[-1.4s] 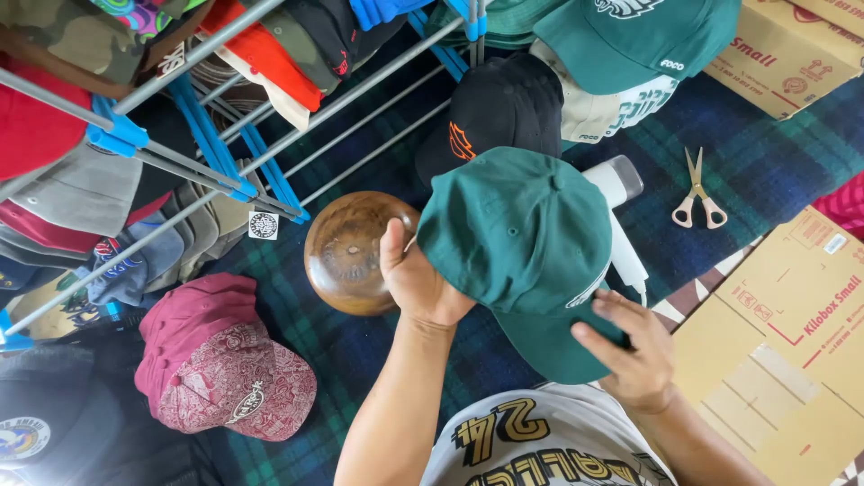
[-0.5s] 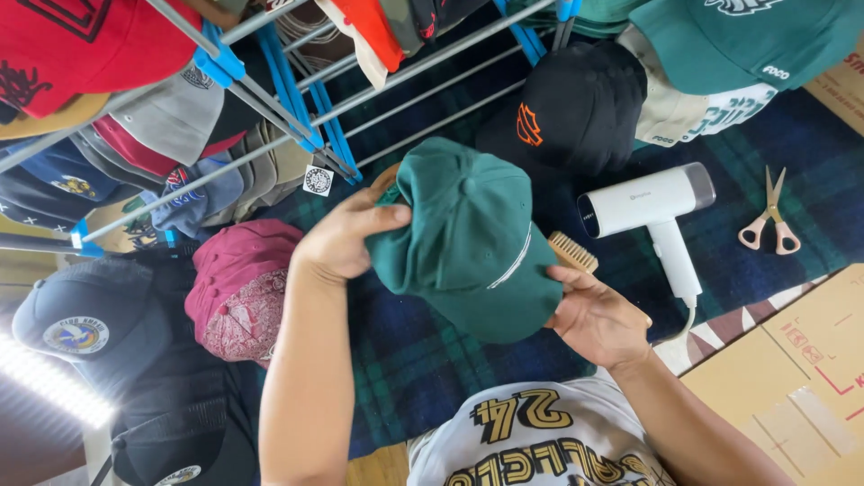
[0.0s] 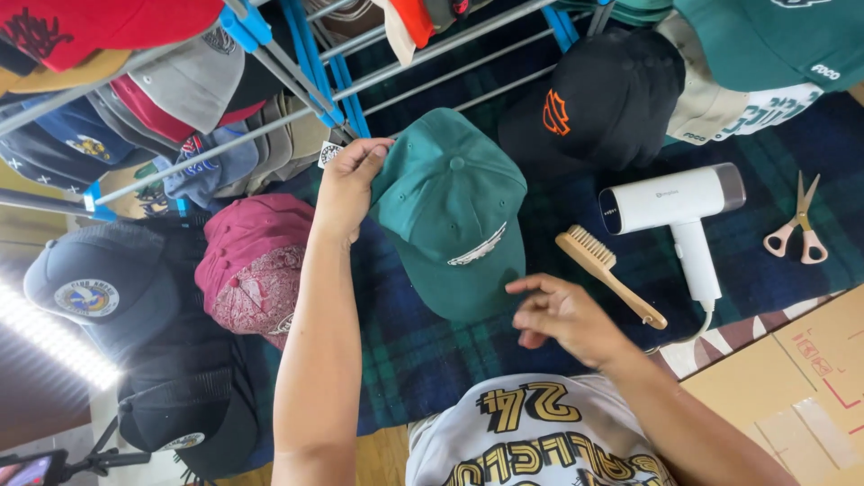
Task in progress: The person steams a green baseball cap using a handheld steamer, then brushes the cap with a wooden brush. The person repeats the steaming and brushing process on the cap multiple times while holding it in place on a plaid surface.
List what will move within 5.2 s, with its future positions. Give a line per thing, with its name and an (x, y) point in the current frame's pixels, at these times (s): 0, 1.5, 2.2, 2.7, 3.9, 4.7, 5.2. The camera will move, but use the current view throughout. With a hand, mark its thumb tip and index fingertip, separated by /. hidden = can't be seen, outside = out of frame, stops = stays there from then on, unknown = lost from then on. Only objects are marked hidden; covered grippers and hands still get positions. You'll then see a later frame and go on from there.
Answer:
green baseball cap with white logo: (452, 213) (445, 216) (448, 212) (438, 208) stops
left hand: (385, 145)/(393, 141) (347, 180)/(414, 150) (466, 276)/(363, 201) (391, 159)/(411, 133) (378, 248)/(376, 182) (428, 249)/(355, 201) (453, 248)/(355, 213)
right hand: (517, 322)/(509, 290) (516, 162)/(456, 130) (486, 267)/(503, 151) (476, 144)/(423, 122) (474, 267)/(501, 157) (496, 232)/(498, 130) (459, 229)/(485, 139)

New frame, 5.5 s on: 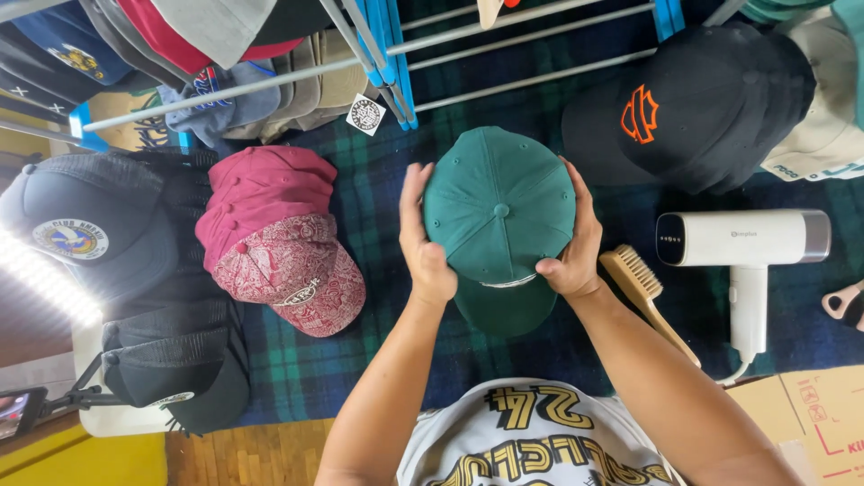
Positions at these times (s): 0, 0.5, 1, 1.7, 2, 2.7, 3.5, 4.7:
white handheld steamer: (744, 246) (744, 246) (744, 246) (804, 294) (799, 293) (657, 168) (606, 158) (666, 220)
left hand: (429, 259)/(412, 169) (452, 175)/(474, 127) (423, 253)/(424, 186) (470, 287)/(447, 224) (472, 288)/(450, 228) (469, 287)/(445, 223) (471, 287)/(450, 230) (467, 287)/(453, 241)
right hand: (536, 277)/(569, 164) (542, 273)/(578, 174) (753, 290)/(783, 288) (777, 355)/(760, 316) (755, 333)/(743, 328) (656, 227)/(680, 290) (626, 227)/(614, 204) (655, 259)/(638, 262)

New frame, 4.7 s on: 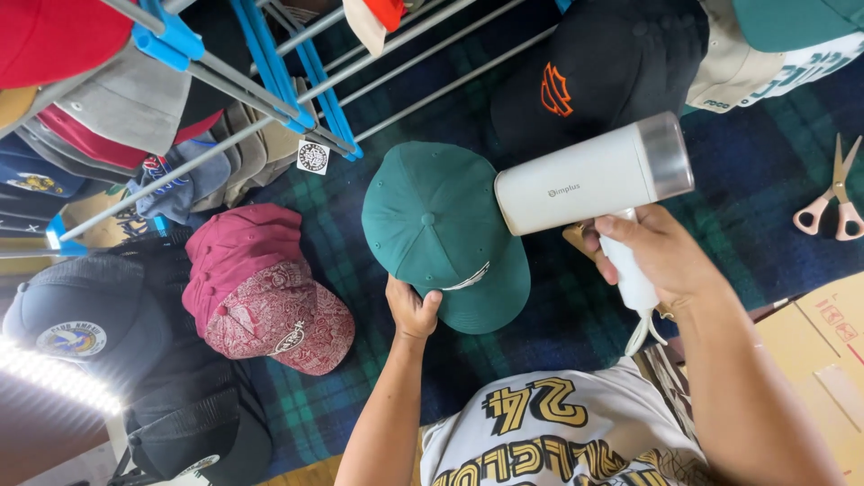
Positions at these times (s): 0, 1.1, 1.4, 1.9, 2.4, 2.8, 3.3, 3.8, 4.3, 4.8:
white handheld steamer: (597, 182) (577, 145) (595, 204) (586, 187) (507, 189) (543, 224) (570, 106) (599, 206) (575, 108) (439, 126)
left hand: (435, 293)/(417, 252) (441, 298)/(418, 255) (439, 297)/(416, 251) (432, 294)/(408, 244) (432, 295)/(401, 238) (432, 295)/(397, 239) (434, 296)/(405, 241) (443, 296)/(408, 241) (435, 297)/(411, 244) (430, 297)/(397, 238)
right hand: (599, 222)/(586, 228) (587, 175)/(575, 189) (599, 235)/(584, 241) (580, 236)/(591, 263) (512, 257)/(573, 281) (534, 290)/(558, 285) (575, 137)/(571, 155) (610, 227)/(584, 242) (584, 145)/(577, 158) (452, 187)/(493, 164)

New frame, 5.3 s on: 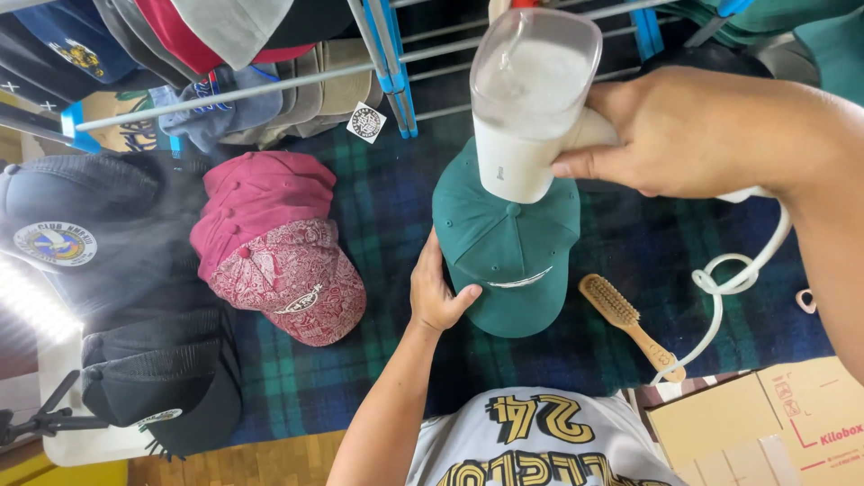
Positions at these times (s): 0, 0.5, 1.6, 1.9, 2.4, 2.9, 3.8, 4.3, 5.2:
green baseball cap with white logo: (508, 236) (518, 222) (517, 242) (519, 252) (508, 242) (508, 248) (513, 250) (494, 260) (494, 260)
white handheld steamer: (532, 111) (594, 67) (627, 303) (591, 340) (443, 350) (600, 347) (624, 311) (506, 352) (548, 294)
left hand: (478, 284)/(440, 217) (480, 284)/(450, 223) (476, 290)/(438, 225) (449, 271)/(439, 229) (397, 252)/(435, 226) (473, 288)/(434, 222) (482, 295)/(436, 222) (473, 321)/(446, 273) (474, 325)/(472, 302)
right hand: (558, 170)/(573, 150) (621, 80)/(614, 106) (604, 337)/(607, 366) (585, 386)/(614, 335) (476, 374)/(489, 345) (561, 387)/(573, 360) (600, 364)/(601, 341) (551, 383)/(548, 365) (568, 351)/(579, 328)

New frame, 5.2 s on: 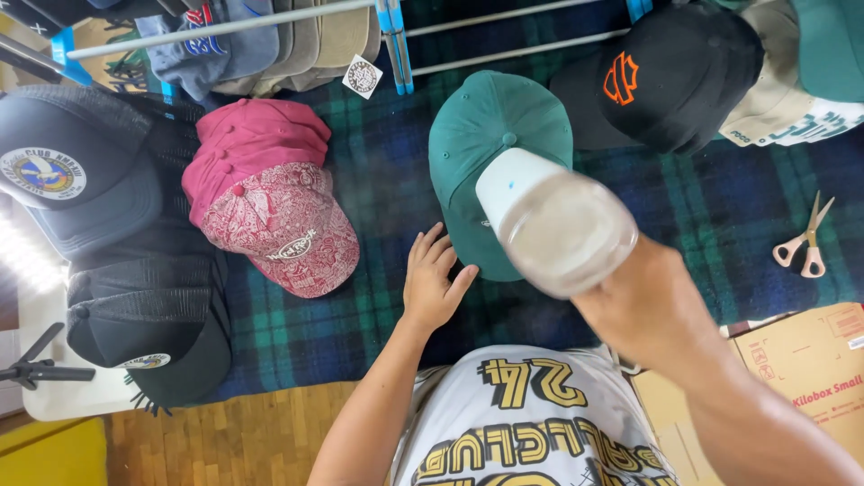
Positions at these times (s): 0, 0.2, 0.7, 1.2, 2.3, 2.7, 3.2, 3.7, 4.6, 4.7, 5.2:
white handheld steamer: (551, 219) (560, 129) (459, 44) (497, 42) (597, 29) (492, 39) (453, 78) (455, 71) (459, 64) (482, 42) (386, 43)
right hand: (570, 270)/(580, 254) (584, 199)/(585, 153) (493, 44)/(502, 48) (538, 48)/(551, 67) (654, 21)/(641, 40) (540, 59)/(538, 70) (514, 95)/(525, 86) (513, 86)/(533, 84) (515, 87)/(569, 80) (536, 49)/(569, 71) (406, 49)/(465, 76)

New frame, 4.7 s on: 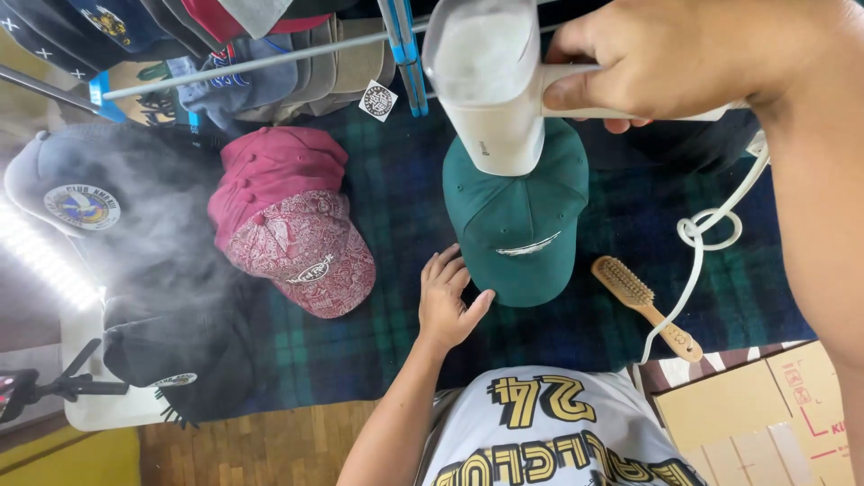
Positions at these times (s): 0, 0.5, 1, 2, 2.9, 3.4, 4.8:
green baseball cap with white logo: (516, 208) (516, 208) (516, 208) (516, 208) (516, 208) (516, 208) (537, 200)
white handheld steamer: (491, 86) (397, 88) (527, 61) (349, 263) (461, 218) (466, 119) (670, 159)
left hand: (492, 290)/(485, 270) (494, 289)/(486, 272) (493, 290)/(487, 271) (484, 287)/(478, 277) (442, 299)/(438, 276) (497, 283)/(474, 238) (434, 137)/(472, 119)
right hand: (545, 94)/(580, 113) (417, 93)/(475, 115) (580, 46)/(551, 39) (418, 263)/(417, 273) (513, 267)/(545, 239) (511, 171)/(538, 148) (702, 182)/(666, 193)

